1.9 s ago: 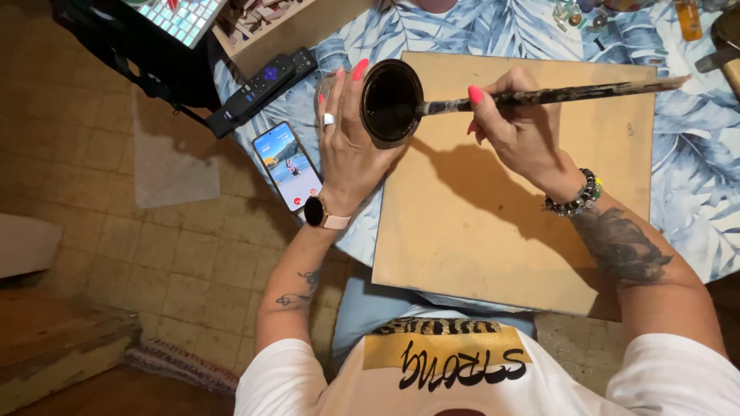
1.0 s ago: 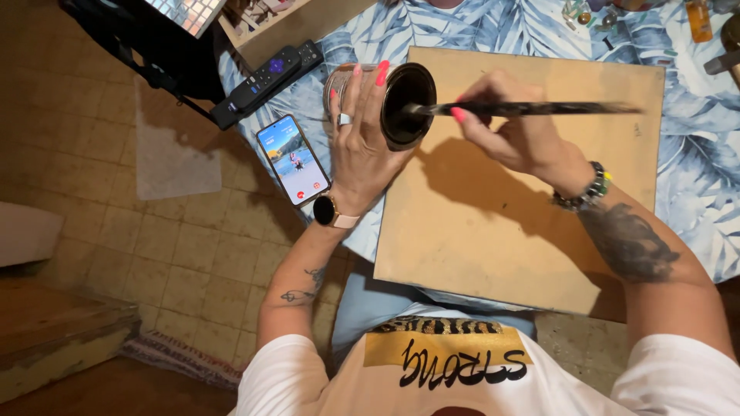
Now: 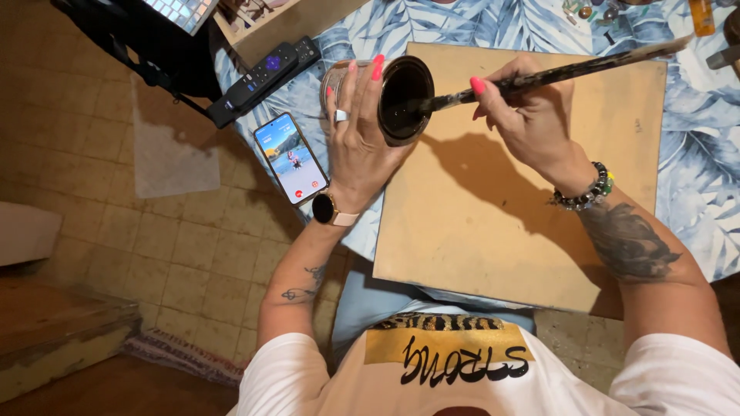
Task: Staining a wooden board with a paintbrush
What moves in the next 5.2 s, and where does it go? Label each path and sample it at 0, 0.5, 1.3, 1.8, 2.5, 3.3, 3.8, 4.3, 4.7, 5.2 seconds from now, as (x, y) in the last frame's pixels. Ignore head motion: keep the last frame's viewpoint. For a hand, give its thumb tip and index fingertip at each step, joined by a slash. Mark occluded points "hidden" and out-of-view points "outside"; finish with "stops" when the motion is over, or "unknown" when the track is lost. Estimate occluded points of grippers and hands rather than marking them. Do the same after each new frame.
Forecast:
open metal can of dark wood stain: (384, 99) (381, 100) (325, 75) (325, 84) stops
long black-handled paintbrush: (541, 77) (553, 77) (489, 32) (456, 122) (472, 63) (467, 89) (442, 23) (454, 82) (452, 107) (463, 152)
left hand: (422, 121)/(374, 80) (421, 123)/(368, 77) (362, 93)/(256, 47) (347, 168)/(298, 139) (350, 191)/(355, 181) (345, 191)/(352, 188) (343, 189)/(352, 188) (346, 195)/(354, 188) stops
right hand: (475, 79)/(482, 89) (475, 83)/(482, 85) (471, 35)/(474, 43) (439, 123)/(430, 112) (425, 82)/(423, 81) (420, 128)/(421, 122) (421, 38)/(429, 48) (414, 94)/(416, 86) (412, 117)/(412, 109) (413, 165)/(412, 154)

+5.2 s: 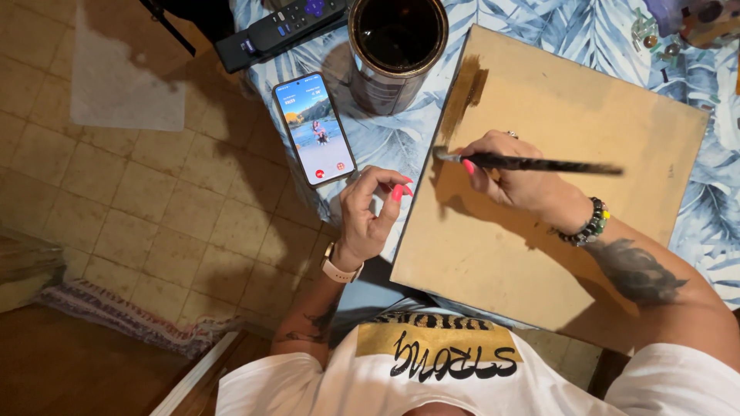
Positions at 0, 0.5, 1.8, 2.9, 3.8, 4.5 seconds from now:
long black-handled paintbrush: (527, 164) (575, 41) (556, 64) (528, 99) (557, 147) (556, 141)
left hand: (399, 191)/(404, 185) (397, 188)/(405, 186) (397, 189)/(405, 184) (383, 193)/(394, 187) stops
right hand: (466, 166)/(465, 154) (523, 51)/(522, 51) (497, 96)/(498, 88) (477, 129)/(478, 141) (474, 149)/(481, 158) (476, 130)/(482, 129)

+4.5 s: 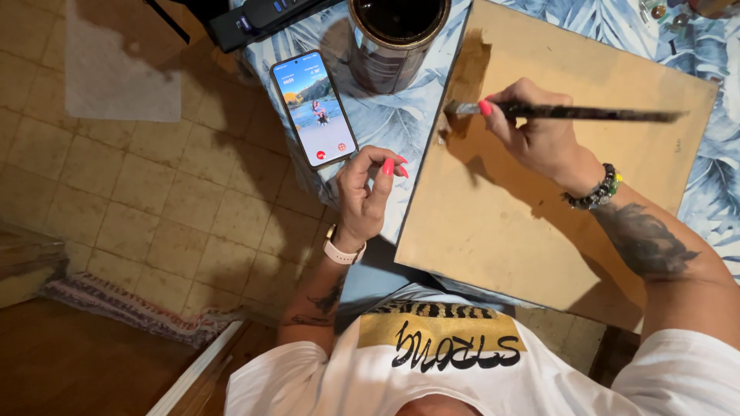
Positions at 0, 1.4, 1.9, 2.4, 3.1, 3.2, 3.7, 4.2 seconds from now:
long black-handled paintbrush: (562, 112) (566, 137) (570, 110) (560, 165) (560, 150) (557, 156) (567, 130) (583, 93)
right hand: (479, 103)/(486, 102) (478, 148)/(477, 144) (490, 103)/(489, 100) (470, 164)/(472, 161) (477, 142)/(478, 137) (477, 149)/(479, 145) (482, 135)/(484, 133) (503, 89)/(505, 86)

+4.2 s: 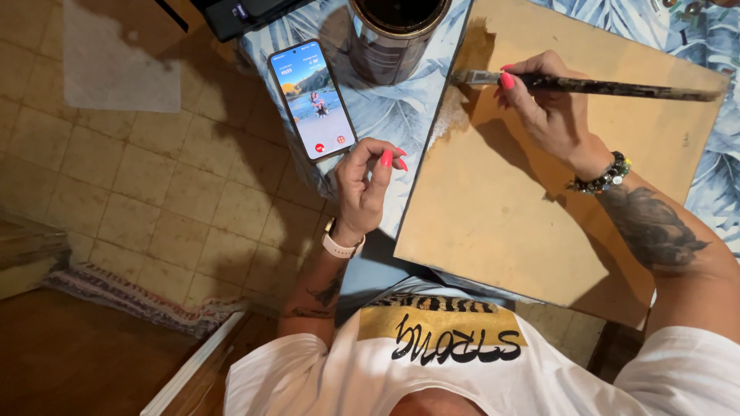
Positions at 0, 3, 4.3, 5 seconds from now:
long black-handled paintbrush: (587, 87) hidden (545, 139) (504, 197)
right hand: (505, 82)/(507, 79) outside/(619, 6) (486, 159)/(478, 143) (458, 192)/(458, 186)

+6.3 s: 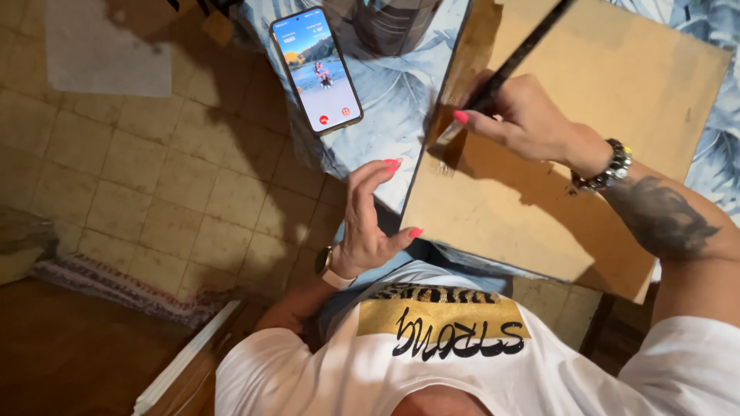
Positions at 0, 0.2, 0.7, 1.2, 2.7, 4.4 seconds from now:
long black-handled paintbrush: (512, 64) (527, 38) (564, 146) (580, 116) (596, 113) outside
left hand: (415, 229)/(393, 167) (409, 225)/(393, 169) (411, 207)/(399, 169) (407, 213)/(400, 174) (403, 215)/(401, 175) (395, 207)/(396, 175)
right hand: (461, 107)/(458, 119) (482, 65)/(482, 62) (474, 138)/(486, 134) (479, 107)/(490, 106) (497, 100)/(506, 99) outside/(529, 1)

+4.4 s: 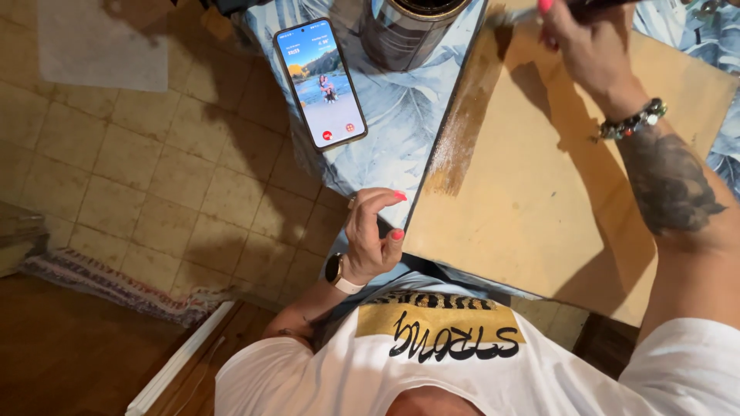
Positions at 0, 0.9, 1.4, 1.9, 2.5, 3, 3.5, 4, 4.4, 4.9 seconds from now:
long black-handled paintbrush: (584, 5) hidden hidden hidden (654, 47) (600, 154) (585, 150) (555, 141) (515, 236) (535, 214)
left hand: (396, 235)/(398, 199) (397, 230)/(400, 194) (404, 239)/(401, 196) (411, 252)/(401, 203) (409, 308)/(399, 244) (393, 279)/(379, 252) (395, 276)/(387, 252) (401, 273)/(395, 252) (399, 273)/(395, 255) (397, 269)/(396, 253)

